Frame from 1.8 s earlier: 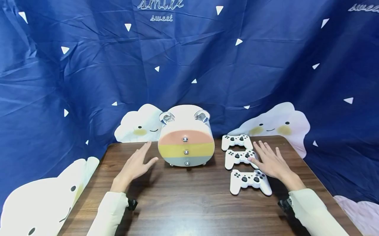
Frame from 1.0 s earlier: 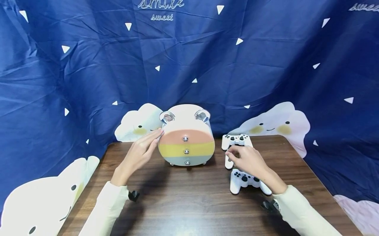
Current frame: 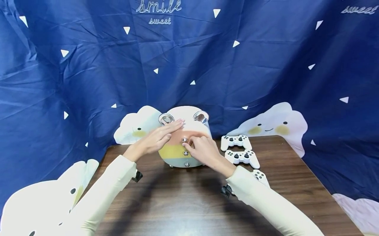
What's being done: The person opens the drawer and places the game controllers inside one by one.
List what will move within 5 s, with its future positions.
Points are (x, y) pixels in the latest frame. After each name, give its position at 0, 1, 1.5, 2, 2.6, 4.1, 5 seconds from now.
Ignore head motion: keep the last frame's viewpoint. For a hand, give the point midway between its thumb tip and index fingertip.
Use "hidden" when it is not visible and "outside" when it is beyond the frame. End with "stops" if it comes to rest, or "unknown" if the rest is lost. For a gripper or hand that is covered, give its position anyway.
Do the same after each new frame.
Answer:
pink drawer with silver knob: (184, 138) (184, 138) (185, 142) (185, 149) (185, 159) (185, 166) (185, 166)
right hand: (191, 146) (190, 144) (191, 147) (190, 155) (192, 166) (194, 174) (240, 161)

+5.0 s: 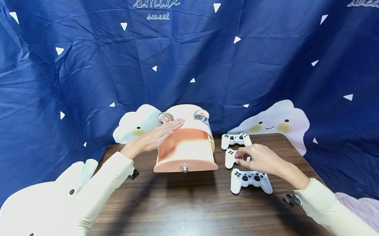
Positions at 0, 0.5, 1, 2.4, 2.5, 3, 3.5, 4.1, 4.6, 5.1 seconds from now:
white game controller: (250, 178) (250, 178) (251, 179) (251, 179) (250, 178) (252, 162) (248, 147) (229, 137) (219, 131) (205, 133)
right hand: (241, 161) (246, 174) (249, 182) (251, 183) (252, 182) (251, 165) (245, 148) (234, 139) (225, 132) (212, 133)

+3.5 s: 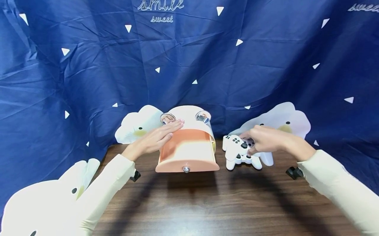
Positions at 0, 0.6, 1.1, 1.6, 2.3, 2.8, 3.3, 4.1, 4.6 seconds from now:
white game controller: (249, 147) (231, 138) (221, 131) (208, 133) (194, 142) (190, 144) stops
right hand: (247, 149) (235, 140) (226, 133) (214, 134) (197, 145) (193, 146) (191, 146) (189, 144) (196, 138)

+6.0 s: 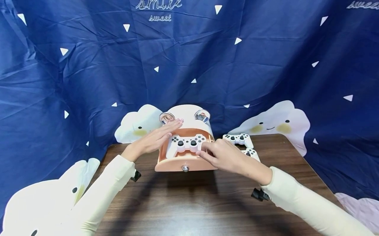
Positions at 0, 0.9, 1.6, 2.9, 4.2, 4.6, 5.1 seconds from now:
pink drawer with silver knob: (186, 165) (186, 165) (186, 165) (186, 143) (186, 137) stops
right hand: (206, 155) (192, 179) (186, 173) (188, 148) (188, 142) (191, 152) (191, 157)

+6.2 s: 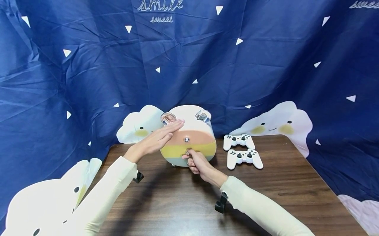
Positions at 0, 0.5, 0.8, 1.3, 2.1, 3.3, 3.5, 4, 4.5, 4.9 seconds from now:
yellow drawer with silver knob: (188, 151) (188, 152) (188, 154) (188, 163) (189, 174) stops
right hand: (188, 154) (190, 156) (190, 158) (190, 167) (191, 180) (190, 185) (191, 190) (209, 175) (228, 152) (238, 142)

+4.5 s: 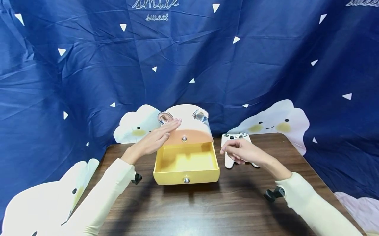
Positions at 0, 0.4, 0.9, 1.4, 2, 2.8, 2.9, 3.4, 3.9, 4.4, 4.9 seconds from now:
white game controller: (242, 157) (242, 157) (242, 157) (242, 157) (242, 156) (243, 159) (243, 158) (242, 159) (244, 155) (245, 146) (244, 143)
right hand: (226, 151) (235, 142) (237, 140) (241, 148) (241, 155) (243, 159) (243, 160) (244, 161) (243, 156) (248, 149) (242, 145)

